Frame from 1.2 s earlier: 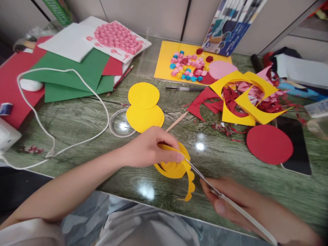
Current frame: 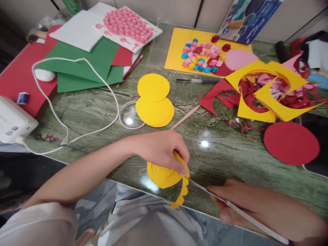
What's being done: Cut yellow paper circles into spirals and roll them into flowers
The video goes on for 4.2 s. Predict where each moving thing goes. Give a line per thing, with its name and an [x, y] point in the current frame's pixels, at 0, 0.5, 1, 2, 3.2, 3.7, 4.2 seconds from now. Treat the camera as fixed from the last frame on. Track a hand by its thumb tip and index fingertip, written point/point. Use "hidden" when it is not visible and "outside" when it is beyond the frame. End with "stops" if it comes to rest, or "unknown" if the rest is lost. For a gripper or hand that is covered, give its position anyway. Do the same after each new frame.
left hand: [189, 175]/[182, 177] [188, 178]/[179, 178] [199, 149]/[191, 152] [202, 133]/[195, 141] [203, 137]/[194, 150] [202, 137]/[194, 148] [202, 136]/[190, 146]
right hand: [216, 214]/[222, 221] [213, 214]/[212, 211] [228, 197]/[219, 185] [240, 181]/[205, 157] [216, 176]/[193, 156] [216, 176]/[195, 156] [221, 179]/[196, 160]

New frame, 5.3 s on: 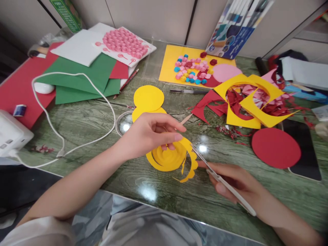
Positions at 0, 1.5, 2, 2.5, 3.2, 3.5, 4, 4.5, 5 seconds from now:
left hand: [184, 139]/[185, 135] [178, 158]/[180, 161] [174, 164]/[178, 168] [176, 160]/[180, 164] [191, 139]/[189, 137] [190, 141]/[188, 139] [192, 144]/[190, 142] [191, 143]/[190, 142] [194, 147]/[192, 138]
right hand: [211, 183]/[196, 166] [205, 194]/[204, 201] [205, 198]/[204, 205] unknown

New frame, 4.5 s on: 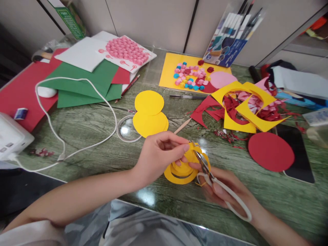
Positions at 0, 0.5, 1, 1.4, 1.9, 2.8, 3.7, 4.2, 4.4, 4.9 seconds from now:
left hand: [191, 147]/[189, 146] [193, 151]/[192, 142] [190, 148]/[189, 140] [190, 147]/[190, 140] [188, 148]/[191, 141] [187, 153]/[191, 150] [177, 171]/[184, 174] [176, 176]/[183, 180] [176, 177]/[183, 181] [187, 162]/[191, 158]
right hand: [211, 183]/[189, 167] [216, 179]/[194, 163] [217, 181]/[196, 165] [220, 182]/[198, 166] [221, 184]/[198, 169] [217, 188]/[198, 174] [213, 199]/[197, 191] [213, 203]/[198, 190] [214, 203]/[199, 190] [223, 197]/[198, 180]

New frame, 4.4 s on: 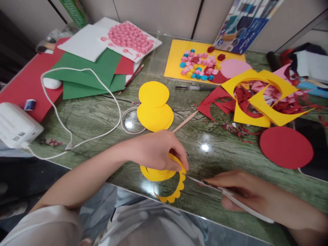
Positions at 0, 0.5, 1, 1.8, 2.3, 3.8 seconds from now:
left hand: [181, 169]/[189, 173] [194, 155]/[197, 151] [199, 139]/[191, 134] [201, 141]/[192, 137] [199, 140]/[194, 133] [196, 144]/[195, 138]
right hand: [220, 197]/[203, 183] [231, 191]/[203, 173] [231, 184]/[202, 164] [223, 178]/[199, 161] [226, 178]/[201, 160] [227, 182]/[207, 163]

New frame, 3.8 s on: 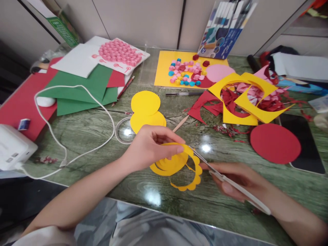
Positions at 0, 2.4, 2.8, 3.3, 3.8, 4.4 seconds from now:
left hand: [185, 150]/[184, 145] [181, 173]/[184, 173] [188, 149]/[187, 144] [189, 148]/[181, 146] [189, 148]/[182, 145] [187, 146]/[183, 139]
right hand: [218, 185]/[199, 167] [217, 202]/[200, 186] [226, 190]/[198, 173] [212, 184]/[190, 165] [212, 182]/[190, 166] [217, 177]/[195, 161]

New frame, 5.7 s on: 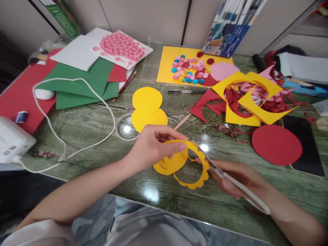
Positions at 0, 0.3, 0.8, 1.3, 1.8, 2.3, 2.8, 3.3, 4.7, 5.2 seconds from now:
left hand: [187, 147]/[186, 141] [186, 149]/[186, 145] [183, 160]/[186, 158] [179, 174]/[182, 173] [178, 180]/[182, 180] [180, 175]/[182, 174] [179, 180]/[183, 180] [184, 171]/[186, 167] [192, 148]/[183, 144] [187, 143]/[182, 136]
right hand: [218, 179]/[198, 163] [219, 185]/[200, 168] [217, 193]/[198, 179] [216, 201]/[202, 193] [217, 206]/[200, 194] [215, 205]/[197, 190] [216, 207]/[199, 193] [217, 199]/[200, 184] [215, 183]/[192, 167] [219, 179]/[197, 161]

